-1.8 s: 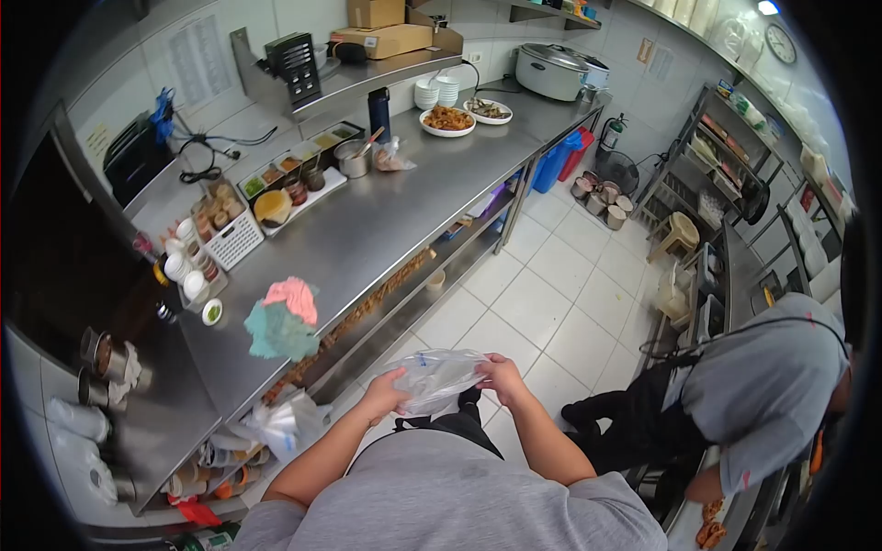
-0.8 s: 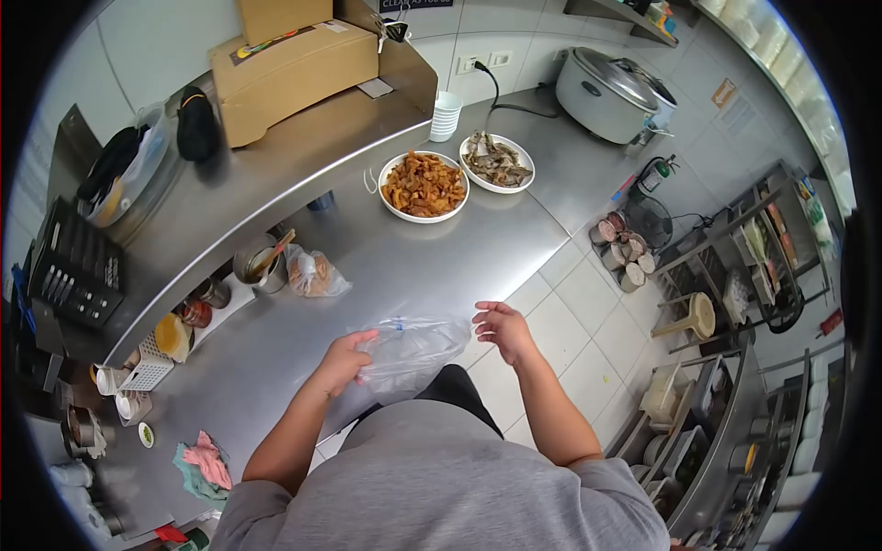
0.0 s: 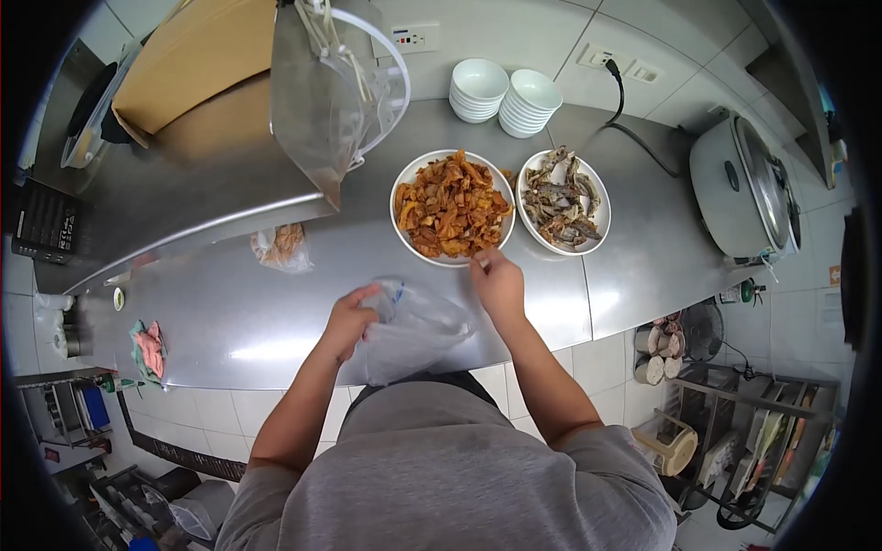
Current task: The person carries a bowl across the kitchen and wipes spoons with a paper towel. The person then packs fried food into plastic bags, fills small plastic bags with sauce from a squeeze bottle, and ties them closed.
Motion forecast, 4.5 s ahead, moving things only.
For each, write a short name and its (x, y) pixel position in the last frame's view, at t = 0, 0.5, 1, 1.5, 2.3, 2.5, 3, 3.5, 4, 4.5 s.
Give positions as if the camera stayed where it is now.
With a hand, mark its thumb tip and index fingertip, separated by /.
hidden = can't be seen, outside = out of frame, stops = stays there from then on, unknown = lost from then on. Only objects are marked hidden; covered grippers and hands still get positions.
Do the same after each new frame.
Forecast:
large clear plastic bag: (411, 331) (415, 317) (405, 307) (406, 303) (394, 317) (390, 313) (399, 303) (397, 311) stops
left hand: (376, 315)/(380, 288) (387, 302)/(391, 271) (379, 289)/(380, 257) (384, 280)/(385, 251) (377, 306)/(383, 264) (370, 297)/(377, 257) (375, 284)/(378, 248) (369, 300)/(381, 265) (375, 298)/(387, 267) (382, 289)/(394, 258)
right hand: (473, 265)/(479, 254) (444, 267)/(451, 250) (460, 206)/(448, 167) (464, 193)/(466, 173) (422, 212)/(418, 181) (414, 244)/(400, 226) (424, 248)/(417, 214) (454, 245)/(418, 220) (450, 241)/(424, 218) (456, 217)/(447, 199)

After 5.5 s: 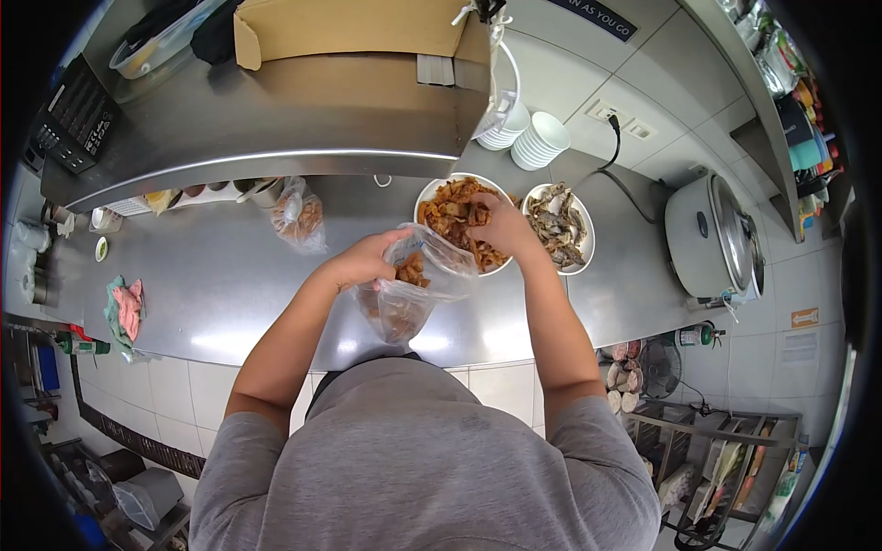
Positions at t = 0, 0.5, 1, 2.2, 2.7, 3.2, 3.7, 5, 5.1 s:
large clear plastic bag: (413, 282) (412, 285) (414, 286) (385, 271) (373, 273) (373, 273) (373, 273) (388, 278) (390, 275)
pink and green cloths: (125, 307) (125, 307) (125, 307) (125, 307) (125, 307) (152, 313) (305, 324) (495, 322) (495, 322)
left hand: (390, 277)/(411, 233) (394, 283)/(408, 238) (399, 283)/(411, 241) (333, 295)/(356, 230) (190, 288)/(173, 267) (151, 303)/(153, 289) (143, 301)/(143, 290) (335, 300)/(352, 252) (338, 300)/(354, 252)
right hand: (466, 239)/(468, 206) (470, 242)/(479, 207) (470, 241)/(482, 211) (389, 272)/(389, 263) (403, 243)/(399, 222) (166, 331)/(160, 303) (316, 351)/(310, 333) (472, 209)/(463, 193) (480, 216)/(473, 193)

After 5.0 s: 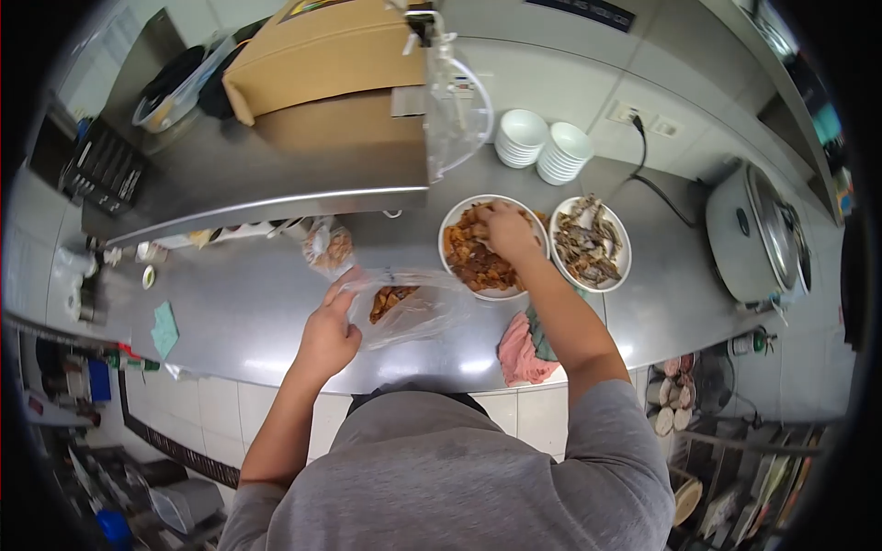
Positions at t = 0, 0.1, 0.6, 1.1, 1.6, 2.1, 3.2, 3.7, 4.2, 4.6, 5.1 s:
large clear plastic bag: (402, 306) (405, 303) (414, 284) (352, 287) (291, 327) (289, 300) hidden (364, 269) stops
clear plastic bag: hidden hidden hidden hidden hidden hidden hidden hidden hidden (114, 520) outside
handful of fried food pieces: (485, 215) (488, 228) (428, 262) hidden hidden hidden hidden hidden hidden hidden hidden
left hand: (349, 328)/(363, 282) (353, 327)/(365, 282) (386, 285)/(393, 228) (240, 303)/(238, 256) (205, 361)/(190, 325) (304, 347)/(246, 329) (108, 438)/(105, 436) unknown
right hand: (493, 231)/(484, 216) (502, 237)/(493, 215) (434, 284)/(434, 240) (323, 338)/(323, 319) (220, 358)/(196, 325) (200, 366)/(196, 363) (73, 315)/(70, 305) unknown

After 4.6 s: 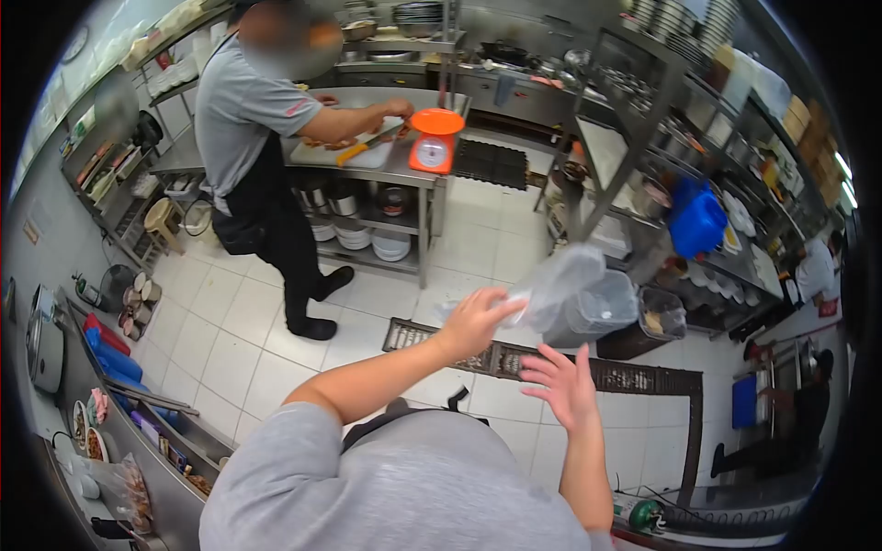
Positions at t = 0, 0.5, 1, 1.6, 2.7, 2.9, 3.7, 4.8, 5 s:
clear plastic bag: (554, 287) (362, 217) (365, 175) (357, 177) (187, 366) (211, 406) (133, 438) (158, 519) (160, 526)
left hand: (493, 321)/(521, 306) (346, 206)/(364, 217) (332, 173)/(330, 164) (331, 188)/(333, 172) (205, 343)/(200, 341) (204, 383)/(205, 389) (139, 441)/(137, 440) (157, 528)/(157, 525) (164, 535)/(166, 534)
right hand: (576, 350)/(540, 351) (355, 208)/(352, 223) (393, 161)/(394, 157) (385, 153)/(363, 152) (156, 355)/(143, 359) (170, 372)/(168, 386) (120, 422)/(119, 429) (155, 525)/(153, 524) (152, 524)/(151, 528)

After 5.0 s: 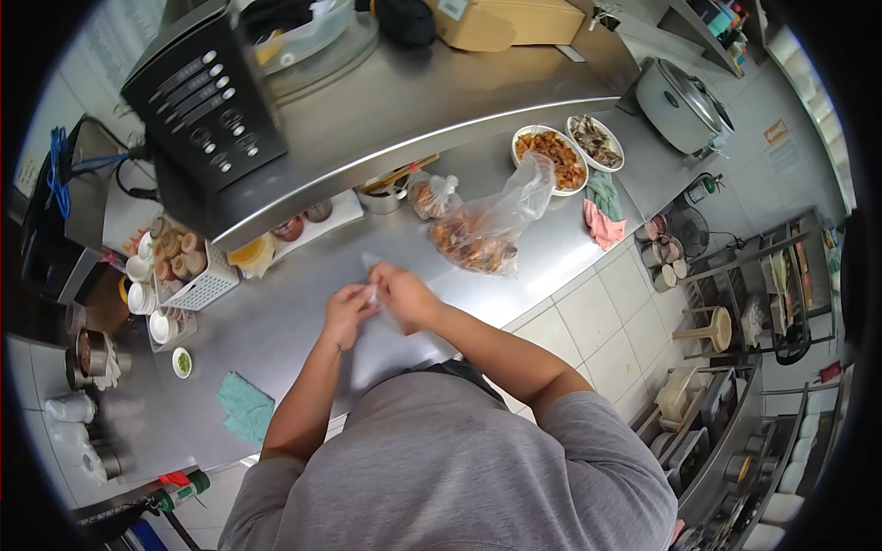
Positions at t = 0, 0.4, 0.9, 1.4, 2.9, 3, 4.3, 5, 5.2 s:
large clear plastic bag: (489, 223) (494, 243) (493, 271) (563, 251) (540, 255) (541, 256) (506, 213) stops
clear plastic bag: (382, 292) (389, 290) (389, 290) (389, 290) (389, 290) (389, 290) (389, 290) (364, 287) (356, 308)
pink and green cloths: (604, 212) (604, 212) (604, 212) (604, 212) (604, 212) (604, 212) (611, 205) (531, 260) (502, 241)
left hand: (365, 289)/(368, 287) (502, 257)/(477, 213) (528, 240)/(523, 240) (601, 254)/(593, 250) (532, 229)/(529, 229) (536, 227)/(532, 228) (490, 184)/(479, 181) (403, 316)/(394, 289) (371, 356)/(356, 325)
right hand: (385, 291)/(381, 277) (536, 220)/(528, 210) (559, 232)/(551, 223) (627, 225)/(619, 218) (542, 238)/(542, 233) (542, 237)/(541, 233) (597, 202)/(599, 188) (525, 270)/(523, 257) (488, 258)/(490, 241)

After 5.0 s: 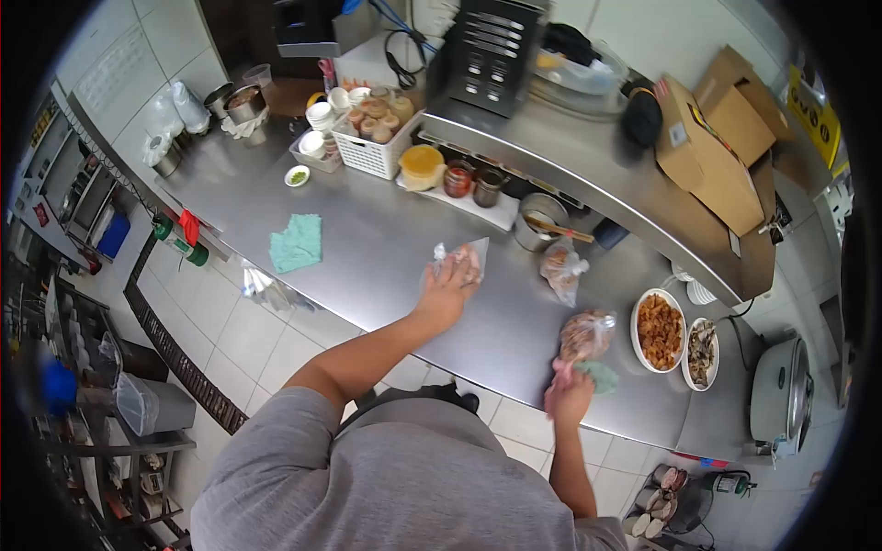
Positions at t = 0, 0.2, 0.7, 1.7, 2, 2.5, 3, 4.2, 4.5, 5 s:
pink and green cloths: (576, 382) (573, 343) (515, 320) stops
small clear plastic bag: hidden hidden hidden hidden (153, 101) (123, 114) (142, 72) (244, 185) (263, 182) (254, 173)
left hand: (463, 306)/(478, 284) (415, 301)/(433, 271) (277, 318)/(272, 297) (176, 139)/(173, 133) (157, 103)/(151, 98) (150, 83)/(147, 83) (138, 63)/(143, 64) (247, 168)/(254, 166) (253, 171)/(265, 165) (253, 169)/(262, 165)
right hand: (566, 374)/(574, 366) (554, 335)/(567, 327) (417, 287)/(444, 270) (268, 232)/(283, 209) (271, 232)/(289, 210) (274, 225)/(283, 202) (271, 223)/(287, 204) (387, 107)/(393, 96) (396, 83)/(413, 64) (396, 84)/(413, 69)

